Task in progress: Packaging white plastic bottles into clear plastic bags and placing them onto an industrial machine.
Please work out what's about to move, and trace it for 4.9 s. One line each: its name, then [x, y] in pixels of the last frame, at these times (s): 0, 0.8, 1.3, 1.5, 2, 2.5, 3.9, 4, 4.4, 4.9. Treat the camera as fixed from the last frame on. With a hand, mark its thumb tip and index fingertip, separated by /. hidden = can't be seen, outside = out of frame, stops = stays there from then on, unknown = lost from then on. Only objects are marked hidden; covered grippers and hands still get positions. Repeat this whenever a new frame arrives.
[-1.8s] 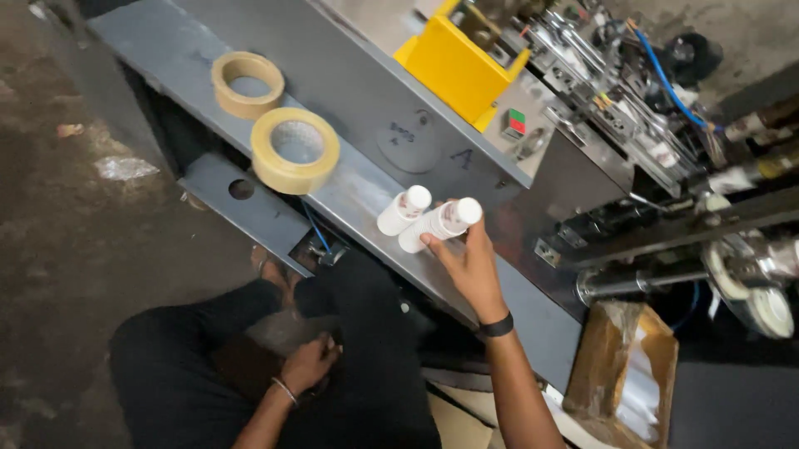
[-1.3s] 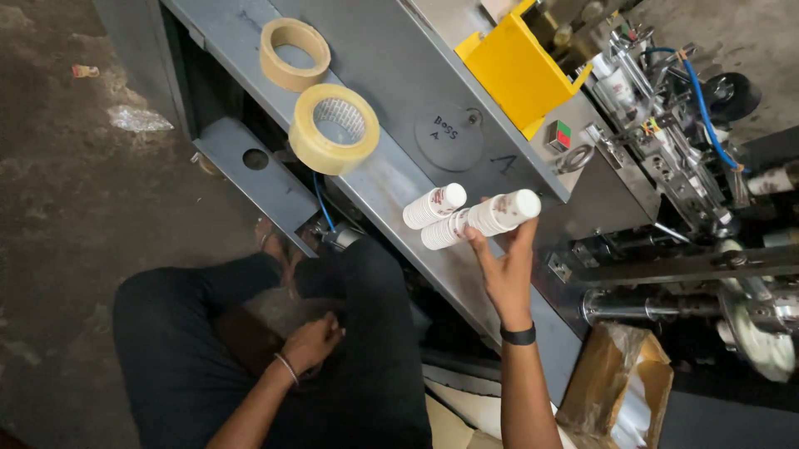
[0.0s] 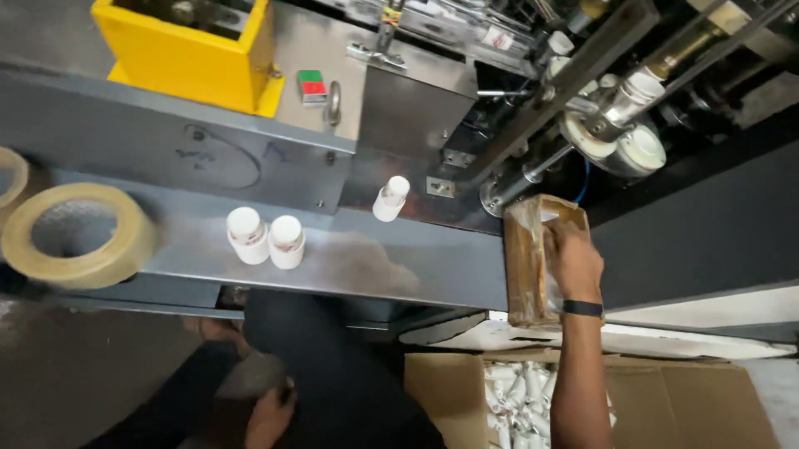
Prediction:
white stack of paper cups (bottle-like): [286, 242] [286, 242] [286, 242] [286, 242] [286, 242] [286, 242] [286, 242] [304, 237] [308, 249] [327, 296]
clear plastic bag: hidden [426, 285] [296, 338] [306, 357] [268, 342] [279, 227] [294, 242] [300, 244] [306, 252] [272, 353]
left hand: [296, 386]/[289, 383] [319, 339]/[308, 325] [194, 368]/[217, 383] [299, 377]/[292, 382] [305, 372]/[313, 372] [276, 291]/[274, 264] [309, 284]/[293, 266] [313, 277]/[298, 264] [288, 310]/[288, 283] [300, 349]/[314, 323]
right hand: [550, 234]/[559, 227] [464, 265]/[446, 252] [391, 279]/[391, 253] [322, 370]/[332, 342] [314, 374]/[324, 381] [309, 233]/[295, 218] [326, 248]/[301, 213] [326, 235]/[308, 218] [332, 280]/[323, 273] [288, 369]/[283, 361]

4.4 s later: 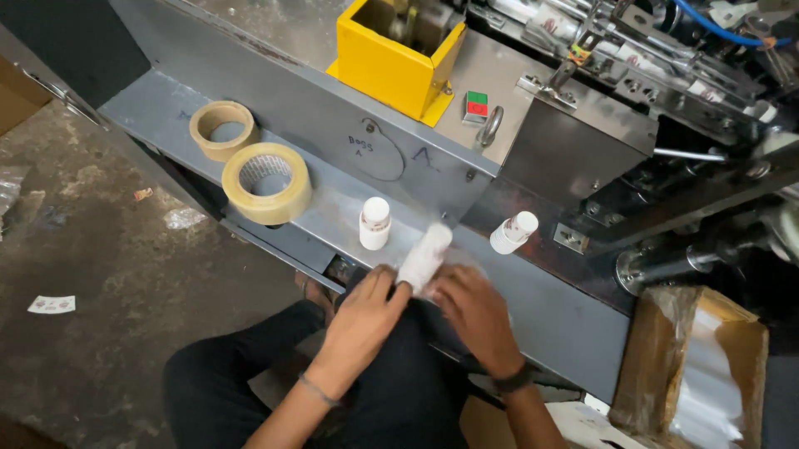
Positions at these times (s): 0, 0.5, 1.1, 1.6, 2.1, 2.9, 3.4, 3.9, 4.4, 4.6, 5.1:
white stack of paper cups (bottle-like): [423, 258] [424, 306] [425, 378] hidden hidden hidden hidden hidden hidden hidden hidden
white stack of paper cups (bottle-like): [513, 232] [513, 232] [513, 232] [513, 232] [513, 232] [531, 219] [413, 234] [399, 230] [403, 235] stops
short white stack of paper cups: hidden hidden hidden hidden hidden hidden hidden hidden [519, 212] [516, 226] [485, 223]
clear plastic bag: [426, 262] [372, 341] [420, 370] hidden hidden hidden hidden hidden hidden hidden hidden
left hand: [394, 308]/[403, 284] [397, 348]/[415, 331] [416, 364]/[412, 358] [349, 317]/[352, 323] [345, 356]/[338, 352] [347, 367]/[335, 367] [345, 366]/[335, 368] [342, 363]/[335, 354] [342, 364]/[337, 363] [344, 367]/[337, 364] [346, 370]/[338, 368]
right hand: [440, 296]/[434, 286] [381, 361]/[379, 352] [408, 385]/[416, 320] outside unknown

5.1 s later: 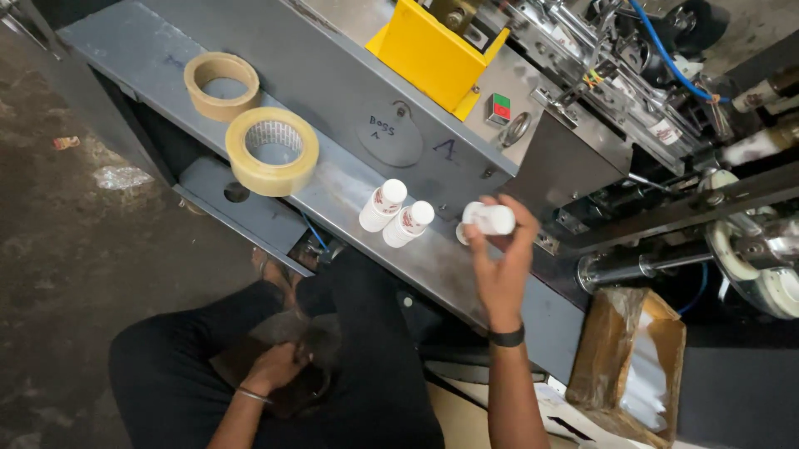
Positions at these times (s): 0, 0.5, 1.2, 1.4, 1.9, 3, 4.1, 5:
clear plastic bag: hidden hidden hidden hidden hidden [485, 280] [401, 274] [373, 283]
left hand: [312, 356]/[301, 354] [312, 353]/[303, 349] [311, 363]/[298, 365] [306, 363]/[293, 360] [307, 363]/[295, 354] [410, 323]/[400, 292] [358, 313]/[358, 320] [391, 337]/[385, 324]
right hand: [469, 224]/[503, 198] [445, 262]/[488, 215] [644, 335]/[650, 334] [654, 329]/[657, 338] [643, 332]/[651, 334] [521, 303]/[513, 304] [454, 307]/[456, 294] [407, 341]/[409, 331]

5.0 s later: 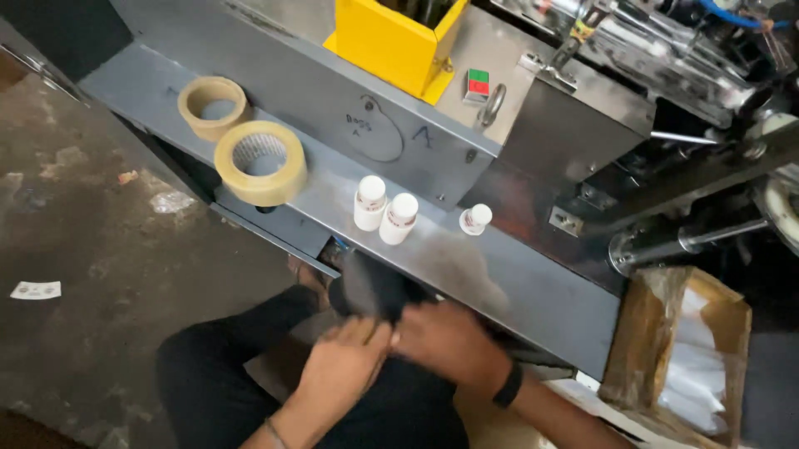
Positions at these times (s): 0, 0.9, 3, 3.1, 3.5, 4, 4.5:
white stack of paper cups (bottle-like): [398, 218] [376, 305] hidden hidden hidden hidden hidden
white stack of paper cups (bottle-like): hidden hidden hidden hidden [484, 271] [427, 241] [396, 225]
clear plastic bag: [365, 293] [379, 304] hidden hidden hidden hidden hidden
left hand: [387, 347]/[380, 334] [377, 314]/[363, 296] [341, 347]/[332, 345] [338, 347]/[328, 344] [333, 355]/[321, 351] stops
right hand: [401, 351]/[403, 341] [370, 345]/[377, 336] unknown

